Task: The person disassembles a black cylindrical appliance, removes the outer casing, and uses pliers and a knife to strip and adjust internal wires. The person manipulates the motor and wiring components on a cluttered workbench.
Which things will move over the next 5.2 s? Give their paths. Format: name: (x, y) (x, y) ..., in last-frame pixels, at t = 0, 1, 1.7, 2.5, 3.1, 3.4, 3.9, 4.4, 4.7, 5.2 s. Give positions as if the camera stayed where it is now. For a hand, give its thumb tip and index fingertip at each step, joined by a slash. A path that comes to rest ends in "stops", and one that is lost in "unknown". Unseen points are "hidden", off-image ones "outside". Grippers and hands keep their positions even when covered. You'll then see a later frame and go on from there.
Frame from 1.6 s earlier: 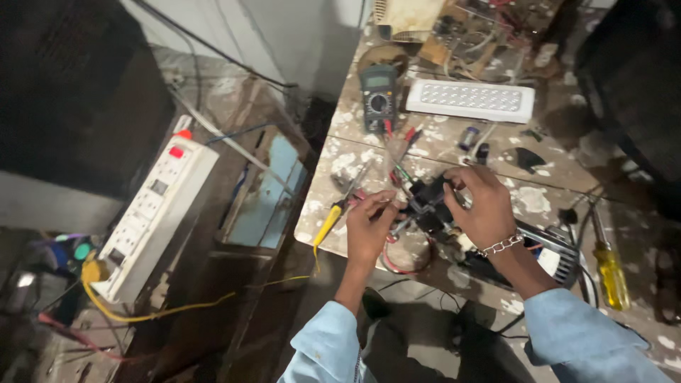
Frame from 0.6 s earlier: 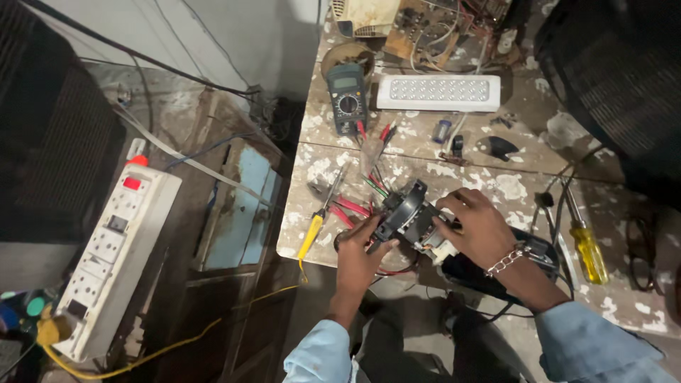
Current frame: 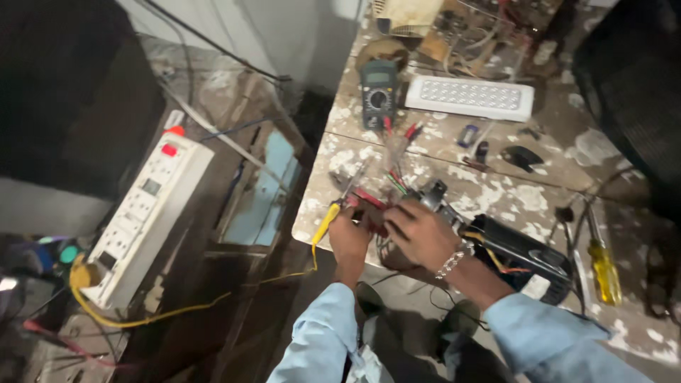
red-handled pliers: (362, 196) (352, 197) (352, 205) (353, 193) (354, 194) (352, 186) (334, 182) (318, 175) (331, 171) (366, 171)
yellow soldering iron: (332, 214) (325, 209) (314, 223) (309, 219) (317, 216) stops
left hand: (367, 214)/(360, 212) (326, 230)/(319, 218) (315, 242)/(307, 228) (312, 240)/(304, 226) (325, 233)/(316, 228) (329, 229)/(320, 226) (326, 218)/(313, 210) (304, 169)/(305, 162) (309, 162)/(315, 157) (337, 160)/(347, 157)
right hand: (389, 226)/(389, 216) (354, 186)/(356, 180) (347, 169)/(350, 166) (353, 205)/(363, 193) (361, 215)/(374, 200) (349, 205)/(367, 187) (340, 200)/(347, 176) (332, 192)/(333, 163) (341, 183)/(346, 165) (379, 180)/(387, 164)

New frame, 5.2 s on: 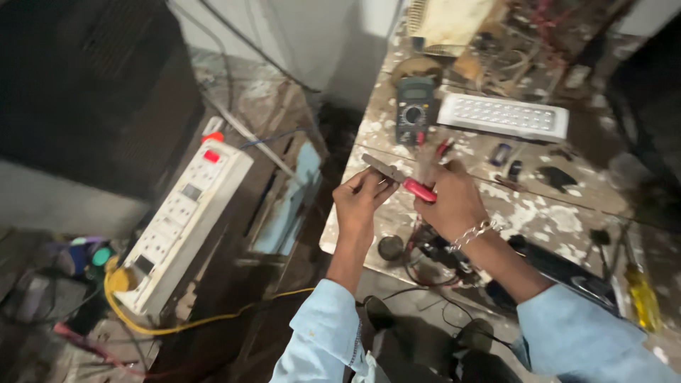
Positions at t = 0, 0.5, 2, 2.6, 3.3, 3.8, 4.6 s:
red-handled pliers: (411, 185) (491, 214) (568, 325) (573, 328) (575, 319) (563, 319) (560, 315)
left hand: (375, 173)/(384, 170) (447, 194)/(454, 191) (513, 283)/(513, 276) (506, 282)/(506, 270) (517, 284)/(518, 269) (515, 287)/(514, 275) (515, 289)/(511, 277)
right hand: (418, 195)/(428, 179) (520, 251)/(533, 248) (616, 373)/(601, 366) (611, 367)/(595, 369) (623, 360)/(582, 331) (611, 360)/(558, 322) (613, 359)/(558, 318)

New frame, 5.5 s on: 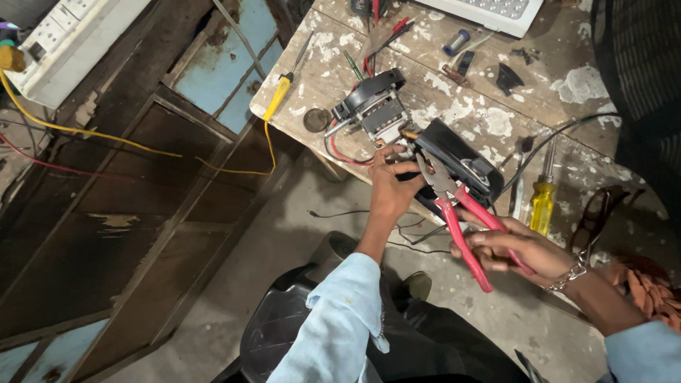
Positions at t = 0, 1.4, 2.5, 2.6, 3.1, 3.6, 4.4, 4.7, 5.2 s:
red-handled pliers: (453, 202) (440, 208) (443, 205) (439, 207) (510, 163) (400, 91) outside outside outside
yellow soldering iron: (282, 86) (282, 86) (282, 86) (282, 86) (282, 86) (282, 86) (282, 86) (282, 86) (296, 89)
left hand: (425, 179)/(423, 168) (425, 179)/(422, 168) (422, 178)/(425, 163) (425, 179)/(432, 166) (435, 166)/(429, 153) (408, 144)/(398, 136) (292, 96)/(305, 103) (308, 91)/(314, 105) (297, 113)/(292, 106)
right hand: (479, 239)/(458, 214) (452, 249)/(424, 232) (474, 246)/(464, 238) (471, 247)/(463, 239) (526, 210)/(517, 164) (468, 163)/(482, 136) (337, 51)/(304, 39) (342, 60)/(328, 44) (364, 62)/(382, 32)

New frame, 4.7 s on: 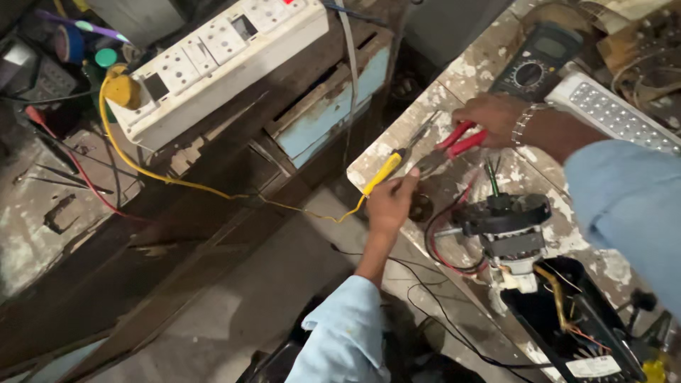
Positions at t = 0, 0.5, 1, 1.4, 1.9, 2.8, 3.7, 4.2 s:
red-handled pliers: (449, 147) (498, 101) (485, 98) (490, 103) (520, 122) stops
left hand: (417, 172)/(414, 184) (386, 181)/(381, 171) (393, 169)/(389, 154) (394, 169)/(389, 161) (389, 167)/(384, 160) (268, 156)/(257, 146) (237, 164)/(227, 154) (353, 186)/(346, 167)
right hand: (461, 150)/(449, 127) (477, 152)/(502, 125) (454, 165)/(459, 123) (440, 172)/(452, 132) (452, 176)/(449, 151) (310, 141)/(305, 129) (255, 77)/(215, 48) (353, 184)/(341, 140)

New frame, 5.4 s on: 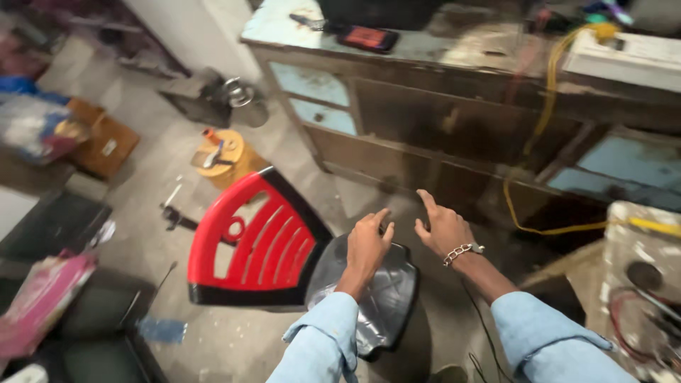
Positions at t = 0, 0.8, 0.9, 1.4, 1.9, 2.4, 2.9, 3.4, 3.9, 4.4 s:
blue-handled knife: (218, 151) (218, 151) (218, 151) (218, 151) (218, 151) (218, 151) (218, 151) (220, 154) (195, 138) (122, 86)
left hand: (393, 224)/(389, 210) (179, 225)/(170, 209) (165, 231)/(157, 213) (141, 238)/(135, 222) (127, 213)/(126, 199) (115, 177)/(114, 161) (150, 172)/(157, 161) (183, 172)/(191, 167) (174, 153)/(184, 148) (134, 99)/(140, 109)
right hand: (418, 223)/(422, 190) (176, 220)/(173, 195) (175, 224)/(174, 200) (163, 222)/(164, 201) (148, 193)/(153, 179) (147, 182)/(156, 173) (188, 178)/(193, 178) (221, 173)/(229, 176) (206, 152)/(210, 154) (141, 87)/(150, 93)

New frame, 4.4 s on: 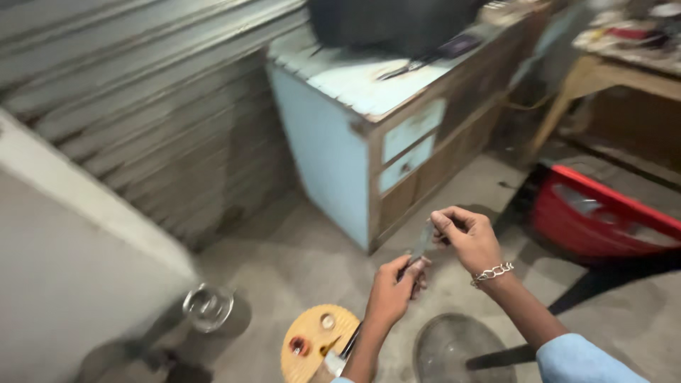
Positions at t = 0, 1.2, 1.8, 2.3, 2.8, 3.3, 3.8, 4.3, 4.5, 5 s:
blue-handled knife: (419, 247) outside outside outside outside outside outside outside outside outside
left hand: (420, 261)/(430, 267) outside outside outside outside outside outside outside outside outside
right hand: (436, 215)/(432, 224) outside outside outside outside outside outside outside outside outside

